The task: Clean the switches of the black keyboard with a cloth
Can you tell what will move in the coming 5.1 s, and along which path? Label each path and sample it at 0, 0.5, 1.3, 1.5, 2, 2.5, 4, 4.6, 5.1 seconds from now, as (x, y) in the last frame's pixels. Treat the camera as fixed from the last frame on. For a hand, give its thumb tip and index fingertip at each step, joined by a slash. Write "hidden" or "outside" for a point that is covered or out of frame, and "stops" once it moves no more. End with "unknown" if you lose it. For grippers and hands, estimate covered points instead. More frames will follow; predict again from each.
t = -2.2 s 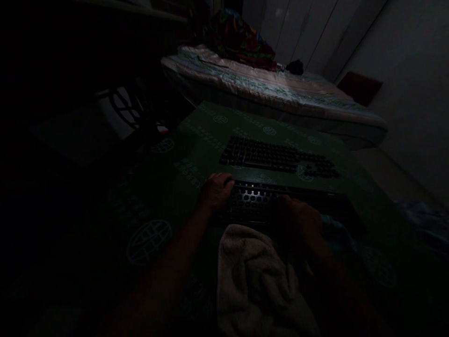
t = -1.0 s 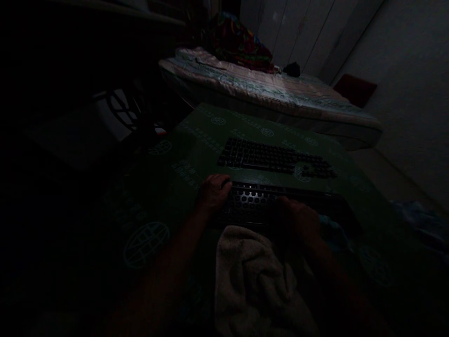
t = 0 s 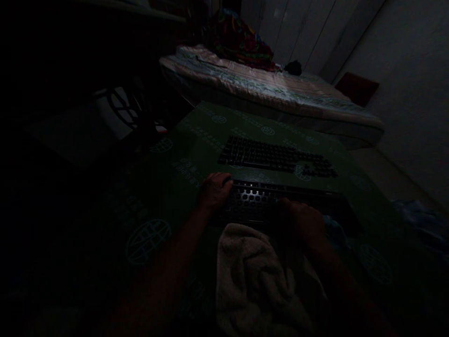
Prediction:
blue cloth: (333, 229) (331, 218) (330, 226) (330, 227) (329, 228) (327, 226) (326, 229) (325, 229) (323, 224)
right hand: (283, 212)/(282, 212) (285, 208)/(283, 211) (282, 217)/(280, 216) (282, 218)/(280, 217) (280, 222)/(277, 217) (277, 220)/(276, 218) (277, 231)/(274, 224) (277, 229)/(274, 223) (274, 223)/(270, 221)

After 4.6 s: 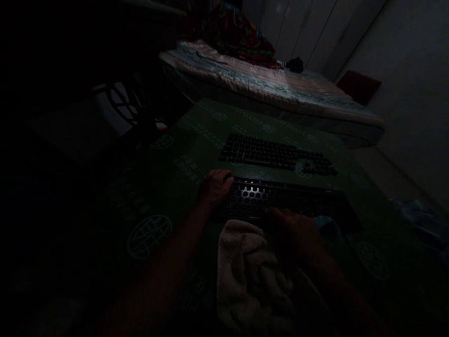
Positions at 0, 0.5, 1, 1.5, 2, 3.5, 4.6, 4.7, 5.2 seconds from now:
right hand: (277, 226)/(274, 220) (274, 220)/(271, 218) (275, 221)/(269, 215) (276, 222)/(270, 215) (277, 228)/(271, 223) (271, 227)/(269, 223) (274, 223)/(266, 214) (272, 225)/(264, 214) (268, 218)/(261, 209)

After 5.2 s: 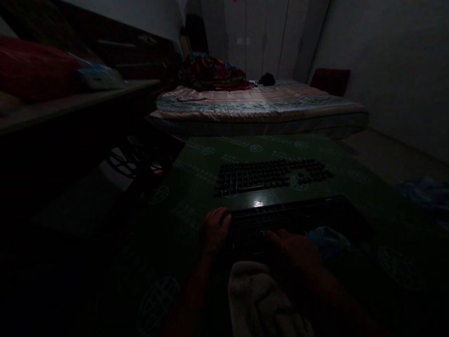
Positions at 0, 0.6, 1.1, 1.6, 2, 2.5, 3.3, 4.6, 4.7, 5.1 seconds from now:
right hand: (276, 251)/(267, 240) (273, 245)/(265, 236) (275, 249)/(267, 238) (277, 245)/(271, 236) (275, 244)/(269, 234) (278, 242)/(272, 235) (271, 235)/(268, 229) (274, 229)/(272, 225) (274, 229)/(272, 225) (268, 232)/(266, 225)

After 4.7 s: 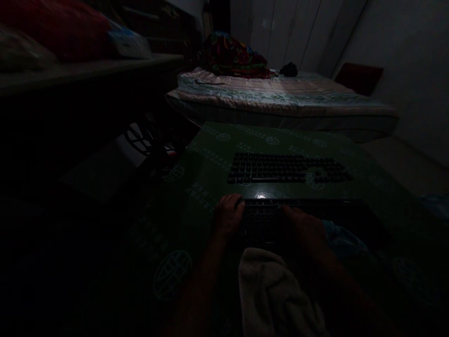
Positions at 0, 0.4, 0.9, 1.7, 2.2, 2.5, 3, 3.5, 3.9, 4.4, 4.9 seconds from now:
blue cloth: (340, 238) (335, 236) (337, 239) (336, 238) (328, 234) (328, 236) (330, 237) (327, 235) (329, 235) (323, 233) (324, 236)
right hand: (286, 220)/(284, 216) (281, 222)/(278, 216) (280, 222)/(278, 217) (280, 225)/(279, 219) (273, 223)/(272, 215) (274, 222)/(272, 215) (276, 226)/(273, 220) (271, 227)/(269, 220) (276, 228)/(273, 220) (266, 222)/(265, 216) (272, 228)/(269, 221)

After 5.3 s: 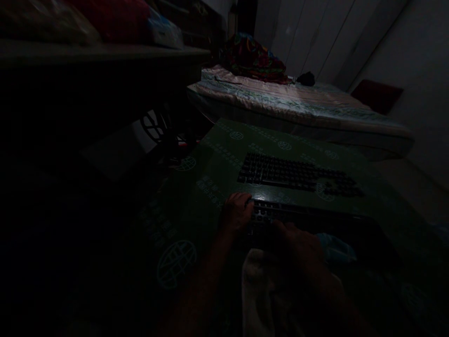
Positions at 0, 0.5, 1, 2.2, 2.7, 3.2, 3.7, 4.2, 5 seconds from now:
blue cloth: (335, 249) (332, 248) (332, 250) (329, 249) (330, 252) (326, 250) (329, 252) (329, 254) (327, 255)
right hand: (280, 239)/(277, 233) (275, 235)/(273, 228) (275, 239)/(273, 231) (274, 239)/(273, 234) (271, 246)/(270, 239) (271, 243)/(267, 234) (278, 248)/(272, 240) (280, 257)/(272, 246) (278, 259)/(268, 248)

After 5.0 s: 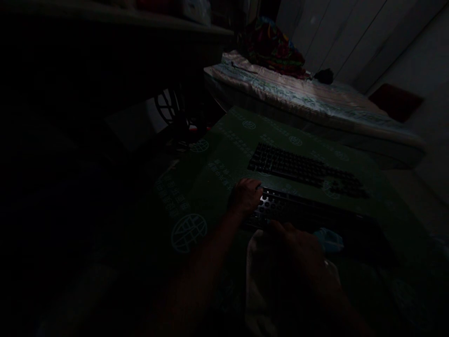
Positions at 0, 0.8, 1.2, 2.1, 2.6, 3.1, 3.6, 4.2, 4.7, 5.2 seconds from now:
blue cloth: (328, 241) (326, 241) (320, 239) (321, 240) (318, 238) (318, 238) (316, 235) (315, 234) (316, 232) (313, 230)
left hand: (261, 189)/(262, 186) (261, 189)/(262, 186) (261, 189)/(262, 186) (259, 188)/(262, 185) (255, 186)/(261, 183) (255, 186)/(262, 182) (253, 185)/(261, 181) (253, 185)/(260, 182) (250, 183)/(258, 177) (250, 182)/(258, 176)
right hand: (281, 240)/(271, 230) (278, 237)/(267, 227) (273, 236)/(262, 226) (272, 228)/(266, 219) (272, 225)/(265, 217) (269, 220)/(266, 214) (265, 217)/(261, 212) (266, 212)/(264, 210) (265, 207)/(262, 203) (264, 206)/(263, 203)

